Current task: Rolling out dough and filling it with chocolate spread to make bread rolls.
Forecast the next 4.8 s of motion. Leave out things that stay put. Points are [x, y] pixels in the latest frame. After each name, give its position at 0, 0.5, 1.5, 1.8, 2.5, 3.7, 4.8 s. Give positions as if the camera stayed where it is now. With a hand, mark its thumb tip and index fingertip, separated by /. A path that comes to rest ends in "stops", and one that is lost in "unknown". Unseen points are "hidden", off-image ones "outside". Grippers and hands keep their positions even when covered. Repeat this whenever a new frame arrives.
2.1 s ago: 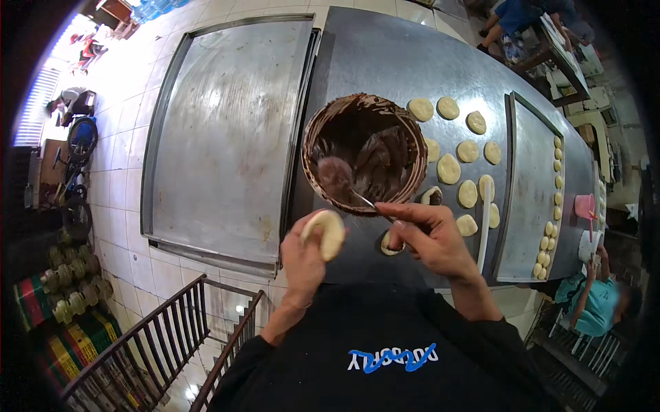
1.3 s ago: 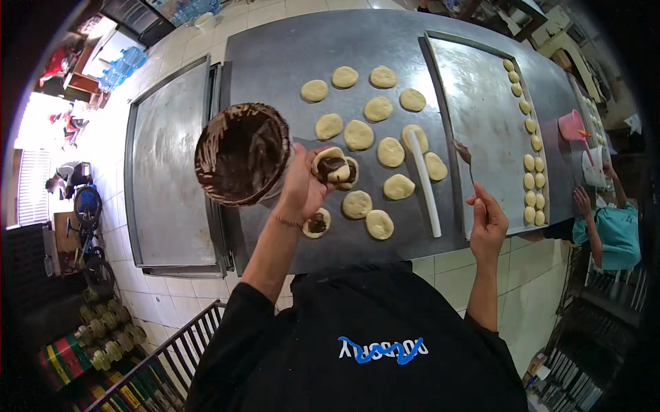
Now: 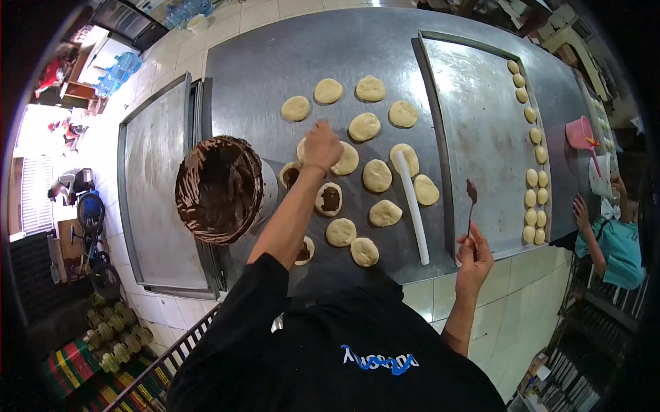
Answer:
metal spoon: [471, 208] [236, 200] [225, 239] [288, 203] [478, 196] [214, 236] [491, 206]
dough disc: [344, 159] [302, 265] [208, 239] [216, 237] [341, 152] stops
dough disc: [305, 150] [305, 150] [305, 150] [305, 150] [327, 160] [198, 253] [306, 140]
dough disc: [296, 108] [296, 108] [296, 108] [296, 108] [296, 108] [296, 108] [280, 111]
left hand: [344, 136]/[334, 124] [284, 255]/[295, 250] [171, 244]/[198, 222] [183, 238]/[205, 217] [334, 174]/[322, 167] [179, 256]/[191, 246] [306, 99]/[297, 106]
right hand: [466, 238]/[469, 222] [273, 193]/[261, 186] [257, 258]/[237, 246] [335, 233]/[312, 218] [475, 231]/[475, 215] [242, 250]/[228, 240] [492, 241]/[494, 226]

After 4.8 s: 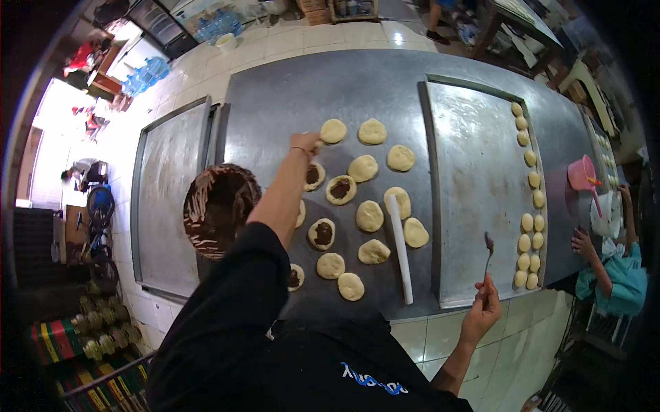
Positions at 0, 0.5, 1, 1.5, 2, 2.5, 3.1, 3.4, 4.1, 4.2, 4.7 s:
metal spoon: [488, 257] [252, 228] [242, 224] [234, 245] [254, 247] [487, 277] [480, 282] [459, 276] [238, 216] [233, 221] [218, 231]
dough disc: [308, 143] [274, 297] [197, 262] [205, 253] [270, 266] [347, 207] [310, 243] hidden hidden hidden hidden
dough disc: [330, 266] [330, 266] [330, 266] [330, 266] [330, 266] [330, 266] [330, 266] [330, 266] [226, 282] [219, 281] [187, 252]
left hand: [333, 136]/[324, 141] [276, 292]/[287, 284] [192, 259]/[203, 253] [197, 247]/[211, 242] [234, 243]/[276, 239] [334, 180]/[355, 192] [307, 214]/[319, 228] [329, 238]/[315, 218] [221, 279]/[233, 270] [211, 277]/[223, 268] [182, 244]/[195, 239]
right hand: [485, 291]/[489, 277] [277, 221]/[271, 219] [255, 222]/[257, 222] [253, 266]/[245, 254] [305, 274]/[281, 261] [478, 304]/[484, 290] [470, 311]/[477, 297] [454, 305]/[458, 290] [248, 221]/[253, 218] [243, 233]/[248, 231] [236, 248]/[231, 237]

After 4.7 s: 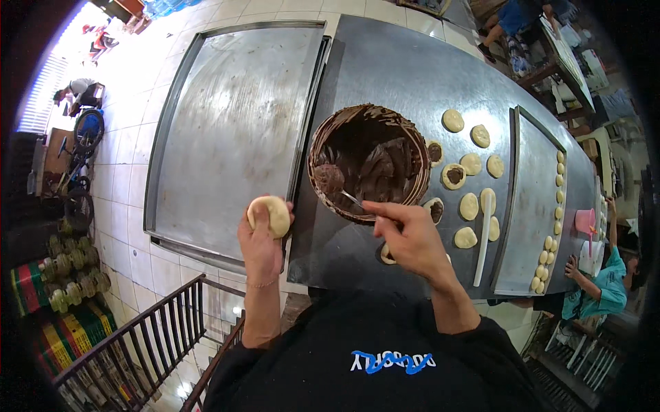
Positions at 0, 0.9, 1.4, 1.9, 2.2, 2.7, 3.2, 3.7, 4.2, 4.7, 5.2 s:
metal spoon: [345, 194] [519, 266] [437, 203] [340, 187] [339, 177] [390, 219] [472, 237] [506, 245] [481, 162] [340, 173] [338, 169]
white rolling pin: [484, 239] [484, 239] [484, 239] [484, 239] [484, 239] [484, 239] [476, 231] [499, 226] [503, 227] stops
dough disc: [269, 216] [453, 239] stops
dough disc: [443, 266] [443, 266] [405, 297] [265, 249] [273, 215] [376, 222] [456, 266] [435, 269] stops
dough disc: [465, 238] [465, 238] [465, 238] [465, 238] [465, 238] [465, 238] [465, 238] [457, 227] [448, 306] [287, 270] [301, 264]
left hand: [259, 203]/[276, 197] [442, 232]/[427, 218] [392, 294]/[403, 275] [247, 241]/[269, 233] [258, 206]/[276, 201] [312, 196]/[373, 190] [450, 237]/[456, 253] [460, 227]/[461, 217] [442, 315]/[450, 286] [267, 252]/[286, 251] [279, 248]/[300, 244]
right hand: [381, 222]/[367, 205] [511, 288]/[517, 277] [471, 229]/[459, 213] [361, 201]/[351, 191] [361, 191]/[353, 181] [422, 251]/[410, 233] [467, 266]/[478, 271] [491, 254]/[494, 265] [496, 208]/[485, 191] [361, 186]/[353, 177] [360, 189]/[348, 173]

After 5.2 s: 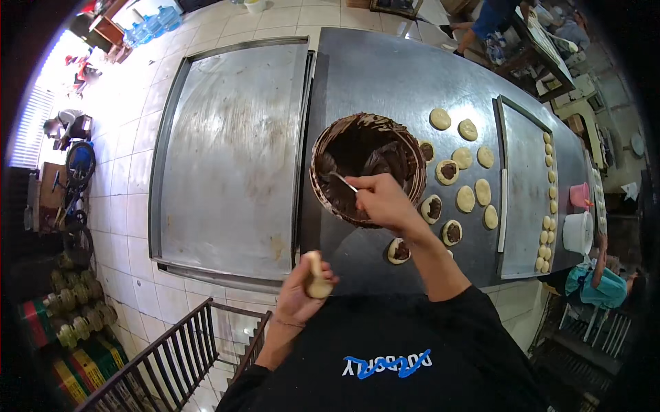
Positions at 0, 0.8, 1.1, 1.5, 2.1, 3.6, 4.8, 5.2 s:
metal spoon: [339, 178] [438, 238] [524, 241] [535, 277] [414, 141] [377, 224] [504, 170] [409, 177]
dough disc: [465, 199] [465, 199] [465, 199] [455, 193] [363, 278] [349, 222] [465, 207] [465, 207]
dough disc: [315, 274] [437, 239] [468, 224] [481, 243] stops
dough disc: [462, 158] [462, 158] [462, 158] [462, 158] [462, 158] [462, 158] [476, 241] [335, 285]
left hand: [291, 260]/[312, 254] [393, 230]/[430, 215] [453, 210]/[470, 212] [458, 185]/[446, 173] [347, 266]/[368, 264] [294, 222]/[343, 206] [483, 243]/[478, 235] [327, 276]/[339, 271]
right hand: [362, 195]/[349, 181] [460, 259]/[455, 245] [525, 267]/[528, 253] [524, 299]/[531, 288] [442, 162]/[436, 158] [412, 247]/[394, 231] [513, 211]/[508, 192] [433, 174]/[420, 173]

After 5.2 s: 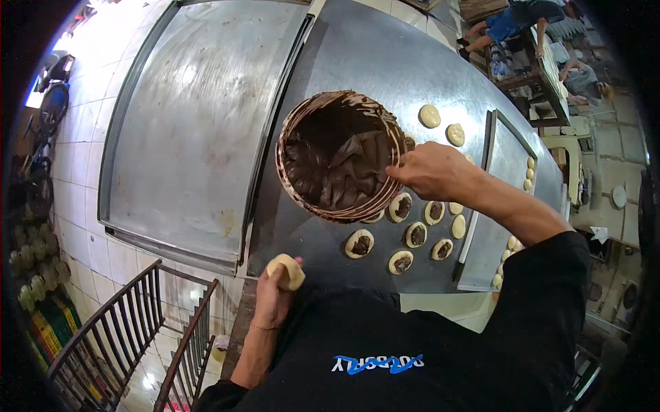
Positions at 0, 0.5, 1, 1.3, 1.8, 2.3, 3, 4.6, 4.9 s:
metal spoon: [386, 171] [352, 218] [487, 240] [489, 285] [511, 248] [363, 174] [381, 216] [390, 176] [369, 192]
dough disc: [286, 272] [276, 234] [410, 199] [441, 169] [453, 173] stops
dough disc: [429, 116] [429, 116] [429, 116] [429, 116] [458, 185] [281, 262] [360, 216] [431, 140] [431, 140]
dough disc: [455, 135] [455, 135] [455, 135] [455, 135] [455, 135] [455, 135] [455, 135] [271, 255] [242, 231]
left hand: [279, 262]/[292, 256] [273, 230]/[283, 214] [398, 180]/[429, 188] [449, 144]/[442, 146] [458, 184]/[449, 179] [280, 259]/[287, 246] [297, 187]/[356, 181] [259, 248]/[276, 239] [225, 224]/[244, 214]
right hand: [414, 174]/[399, 170] [399, 234]/[374, 222] [482, 267]/[487, 253] [478, 303]/[484, 294] [496, 271]/[504, 260] [397, 175]/[394, 172] [408, 245]/[397, 229] [411, 176]/[410, 176] [399, 189]/[379, 188]

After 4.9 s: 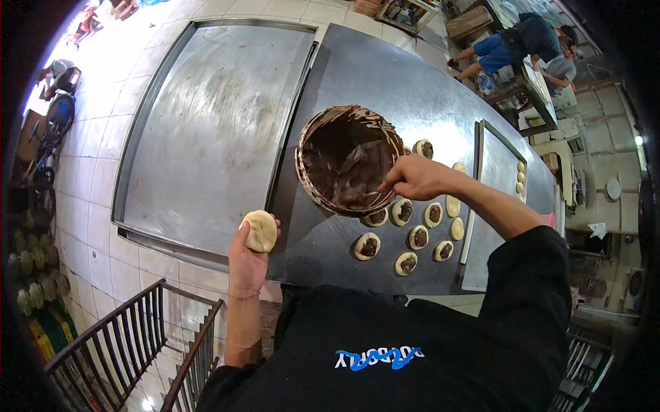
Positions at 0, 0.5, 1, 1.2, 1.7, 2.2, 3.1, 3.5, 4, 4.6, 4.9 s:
metal spoon: [373, 192] [369, 201] [484, 247] [485, 274] [501, 259] [374, 177] [379, 200] [368, 215] [497, 228] [497, 302] [516, 205]
dough disc: [259, 231] [342, 209] [436, 212] [438, 160] [444, 154] stops
dough disc: [458, 168] [458, 168] [458, 168] [458, 168] [485, 221] [319, 269] [277, 228] [325, 217] [441, 223] [474, 186] [474, 186]
dough disc: [453, 205] [453, 205] [453, 205] [453, 205] [453, 205] [453, 205] [453, 205] [453, 205] [453, 205] [452, 205] [468, 253]
left hand: [243, 223]/[260, 215] [297, 193]/[339, 183] [424, 181]/[441, 199] [440, 142]/[438, 154] [474, 228]/[465, 219] [302, 258]/[315, 253] [256, 220]/[273, 217] [292, 206]/[318, 198] [418, 192]/[438, 207] [442, 208]/[439, 196] [457, 257]/[452, 244]
right hand: [399, 186]/[382, 188] [398, 234]/[387, 217] [480, 272]/[483, 261] [476, 292]/[480, 283] [493, 276]/[497, 267] [395, 178]/[392, 178] [405, 196]/[388, 192] [400, 239]/[386, 224] [489, 258]/[495, 244] [485, 313]/[490, 306] [507, 231]/[509, 219]

